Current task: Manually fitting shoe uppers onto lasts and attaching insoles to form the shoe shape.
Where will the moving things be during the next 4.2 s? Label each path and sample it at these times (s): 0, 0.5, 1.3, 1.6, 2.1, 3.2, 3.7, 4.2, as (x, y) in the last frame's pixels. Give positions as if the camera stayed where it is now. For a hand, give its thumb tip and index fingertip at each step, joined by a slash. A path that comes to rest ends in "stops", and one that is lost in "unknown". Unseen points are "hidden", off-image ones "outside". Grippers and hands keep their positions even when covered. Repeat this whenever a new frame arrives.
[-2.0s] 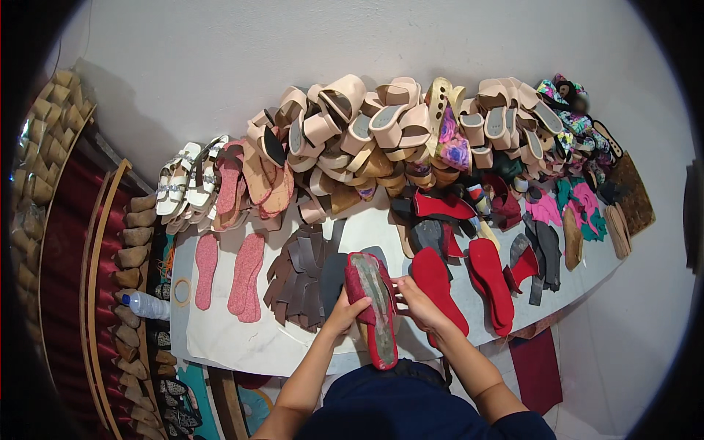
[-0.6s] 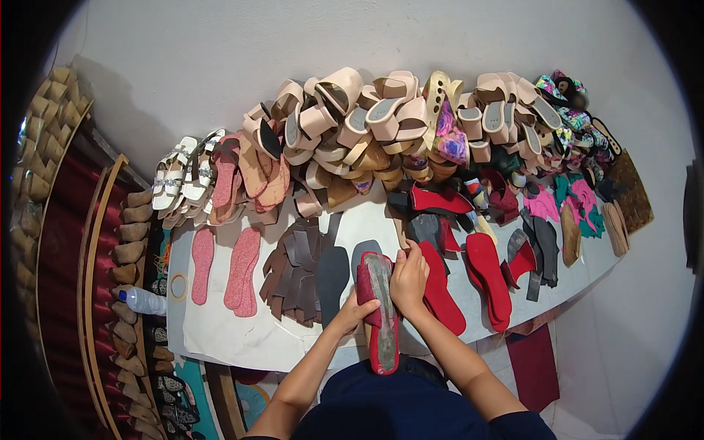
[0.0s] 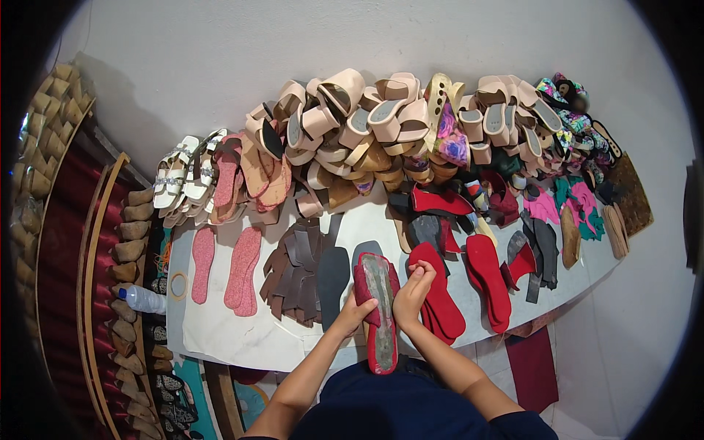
right hand: (420, 270)/(418, 263) (402, 261)/(401, 252) (355, 276)/(355, 270) (351, 264)/(352, 252) (323, 261)/(351, 269) (396, 200)/(377, 215) (394, 230)/(393, 237) (414, 240)/(398, 245)

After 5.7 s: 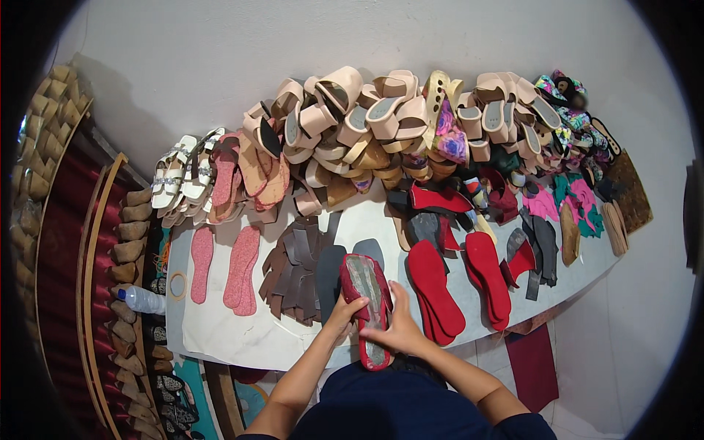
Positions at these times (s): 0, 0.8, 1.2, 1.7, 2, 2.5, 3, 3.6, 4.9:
red slide sandal with maroon strap: (368, 308) (368, 307) (367, 308) (371, 310) (371, 311) (364, 313) (368, 311) (371, 310) (390, 299)
left hand: (366, 301)/(361, 281) (368, 300)/(363, 280) (364, 298)/(363, 283) (366, 297)/(365, 283) (368, 297)/(365, 283) (334, 301)/(329, 270) (341, 297)/(337, 283) (352, 296)/(344, 275) (377, 275)/(368, 272)
right hand: (364, 333)/(393, 283) (363, 344)/(383, 288) (362, 345)/(376, 291) (395, 259)/(390, 257) (387, 259)/(384, 265) (370, 263)/(368, 274) (378, 261)/(377, 269) (367, 266)/(378, 266) (395, 259)/(407, 258)

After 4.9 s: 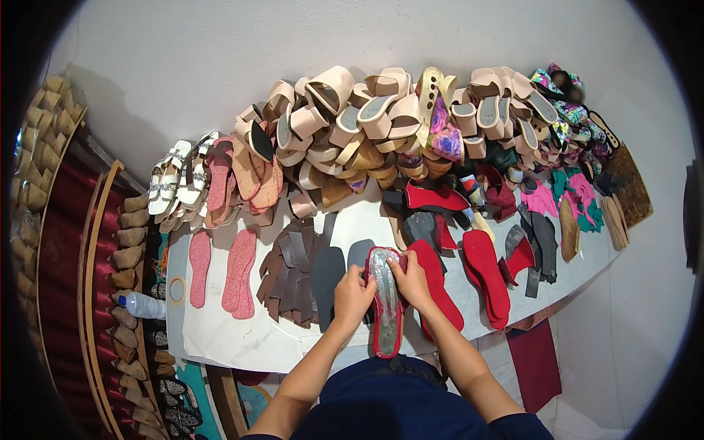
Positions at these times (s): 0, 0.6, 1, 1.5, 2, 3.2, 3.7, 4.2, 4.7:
left hand: (373, 276)/(363, 273) (367, 279)/(361, 279) (371, 280)/(366, 275) (378, 273)/(372, 257) (362, 267)/(368, 257) (364, 265)/(366, 256) (365, 265)/(367, 255) (360, 260)/(370, 257) (341, 259)/(370, 259)
right hand: (390, 259)/(402, 258) (390, 262)/(402, 261) (390, 262)/(401, 261) (383, 265)/(394, 262) (382, 265)/(393, 262) (406, 252)/(388, 261) (394, 257)/(393, 265) (375, 311)/(415, 266) (380, 311)/(391, 258)

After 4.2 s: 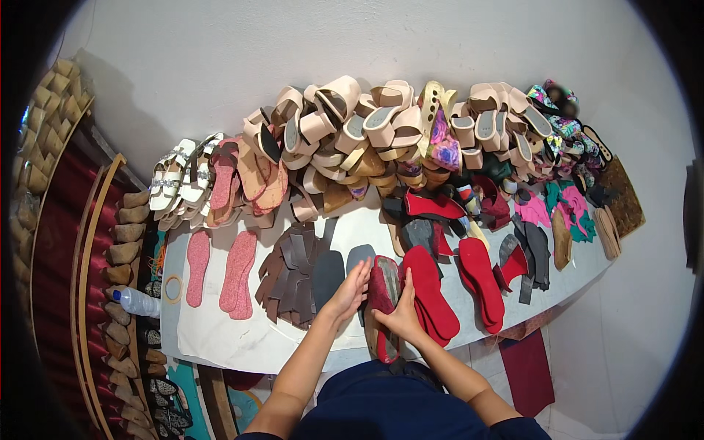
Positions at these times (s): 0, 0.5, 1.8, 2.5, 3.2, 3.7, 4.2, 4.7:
red slide sandal with maroon strap: (384, 302) (380, 294) (360, 287) (344, 275) (314, 272) (346, 280) (367, 282) (373, 275)
wooden shoe last: (370, 328) (366, 325) (373, 313) (365, 295) (397, 284) (387, 279) (388, 272) (388, 272)
left hand: (361, 263)/(370, 260) (342, 261)/(370, 263) (328, 273)/(362, 266) (317, 261)/(343, 256) (271, 245)/(295, 234) (302, 246)/(339, 233) (326, 249)/(364, 247) (362, 278)/(367, 276)
right hand: (374, 313)/(413, 270) (380, 311)/(390, 262) (390, 295)/(360, 312) (378, 330)/(383, 292) (411, 313)/(417, 291) (399, 307)/(410, 285) (379, 279)/(379, 281) (387, 282)/(386, 275)

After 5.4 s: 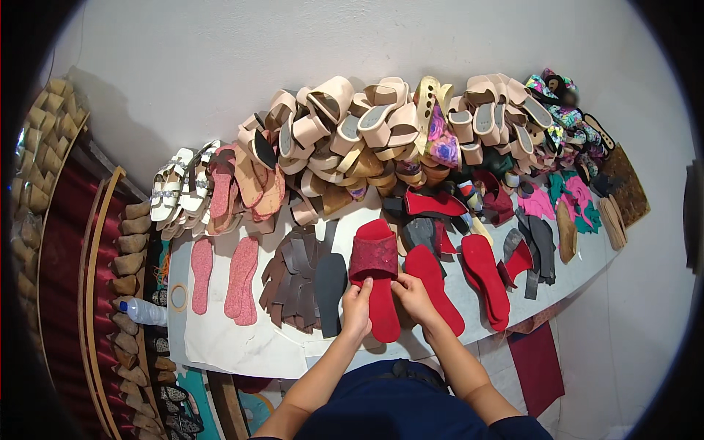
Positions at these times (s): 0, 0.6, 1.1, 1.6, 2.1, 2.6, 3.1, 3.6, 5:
red slide sandal with maroon strap: (377, 278) (394, 279) (418, 279) (460, 263) (503, 259) (478, 262) (404, 278) (315, 310) (307, 311)
dark grey flat sole: (329, 291) (329, 291) (329, 291) (329, 291) (329, 291) (329, 291) (329, 291) (329, 291) (377, 253)
left hand: (367, 279)/(374, 280) (383, 282)/(387, 282) (409, 283)/(409, 283) (450, 267)/(453, 273) (494, 264)/(492, 277) (470, 269)/(473, 279) (402, 283)/(395, 278) (330, 314)/(337, 310) (286, 310)/(327, 306)
right hand: (390, 280)/(381, 278) (399, 283)/(396, 275) (424, 280)/(419, 276) (465, 264)/(464, 256) (505, 251)/(505, 239) (481, 250)/(482, 226) (407, 298)/(407, 267) (377, 309)/(366, 291) (399, 223)/(399, 218)

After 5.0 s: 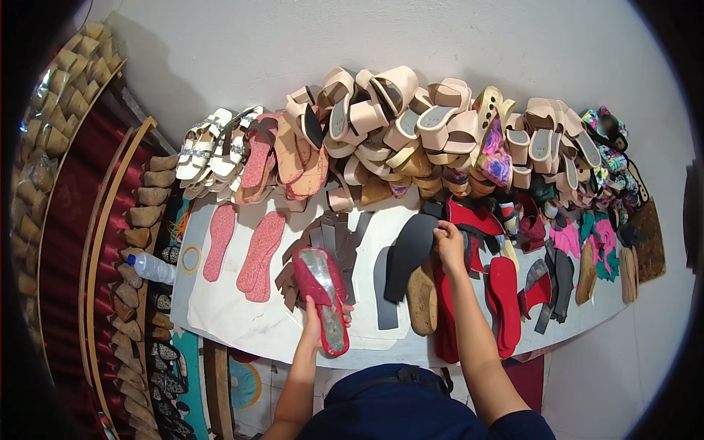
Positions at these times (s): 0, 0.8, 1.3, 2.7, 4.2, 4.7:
red slide sandal with maroon strap: (323, 299) (446, 300) (474, 296) (431, 301) (457, 303) (456, 301)
dark grey flat sole: (407, 255) (411, 286) stops
black rubber outsole: (455, 245) (455, 245) hidden (470, 280) (460, 272) (460, 268)
left hand: (302, 295)/(344, 298) (443, 296)/(460, 314) (480, 295)/(490, 301) (412, 297)/(448, 301) (446, 287)/(457, 288) (446, 285)/(455, 296)
right hand: (435, 229)/(436, 223) (474, 290)/(474, 277) (495, 284)/(488, 280) (485, 307)/(489, 287) (458, 302)/(481, 286) (460, 295)/(485, 280)

